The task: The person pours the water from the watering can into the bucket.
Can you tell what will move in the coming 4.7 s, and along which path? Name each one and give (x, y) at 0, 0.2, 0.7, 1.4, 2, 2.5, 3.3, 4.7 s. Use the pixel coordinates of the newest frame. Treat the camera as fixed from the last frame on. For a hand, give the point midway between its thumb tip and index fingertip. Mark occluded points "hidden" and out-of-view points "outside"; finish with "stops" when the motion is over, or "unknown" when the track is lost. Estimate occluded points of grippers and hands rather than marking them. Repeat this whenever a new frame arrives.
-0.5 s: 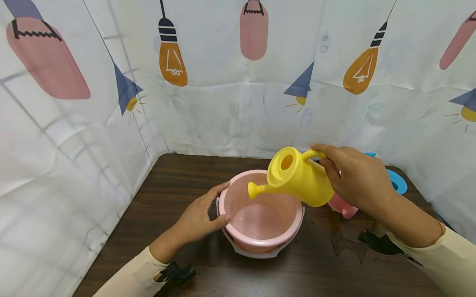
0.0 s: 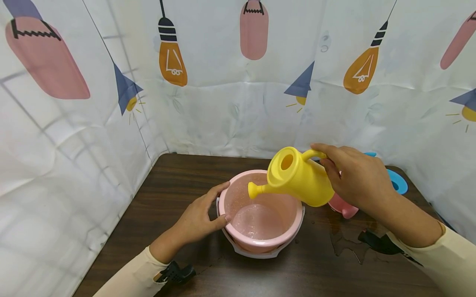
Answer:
yellow watering can: (300, 177) (301, 177) (300, 178) (298, 177) (296, 178) (293, 179) (282, 184) (294, 181)
right hand: (313, 154) (312, 155) (311, 155) (306, 154) (301, 154) (294, 156) (274, 167) (299, 161)

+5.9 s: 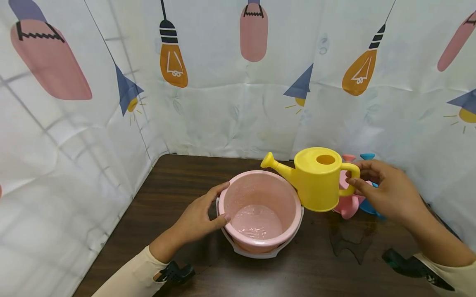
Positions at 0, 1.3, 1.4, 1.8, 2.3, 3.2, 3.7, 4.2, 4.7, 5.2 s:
yellow watering can: (318, 180) (314, 178) (314, 178) (312, 179) (312, 180) (309, 182) stops
right hand: (346, 176) (330, 192) (329, 193) (325, 195) (321, 197) (323, 201) (341, 202) (354, 205) (351, 209) (358, 212)

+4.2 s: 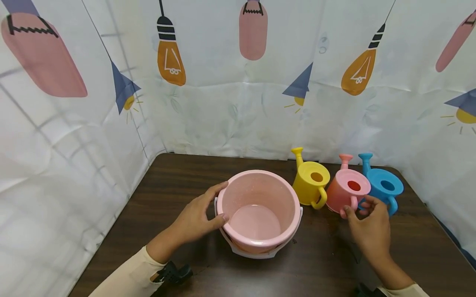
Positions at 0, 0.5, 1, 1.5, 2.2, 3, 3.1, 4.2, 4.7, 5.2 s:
pink watering can: (348, 191) (348, 191) (348, 191) (348, 191) (359, 183) (364, 172) (363, 172) (338, 175) (329, 179) (324, 181)
right hand: (353, 205) (349, 209) (356, 211) (362, 210) (381, 200) (397, 183) (396, 182) (367, 175) (359, 174) (353, 174)

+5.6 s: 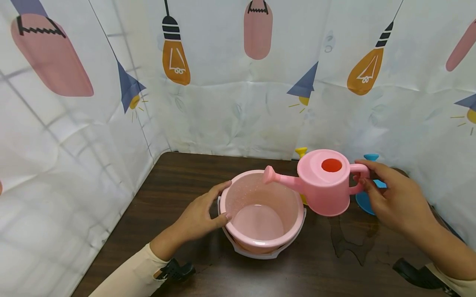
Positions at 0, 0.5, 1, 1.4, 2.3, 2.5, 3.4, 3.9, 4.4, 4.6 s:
pink watering can: (325, 182) (322, 182) (319, 182) (316, 182) stops
right hand: (354, 174) (349, 172) (344, 169) (340, 169) (334, 166) stops

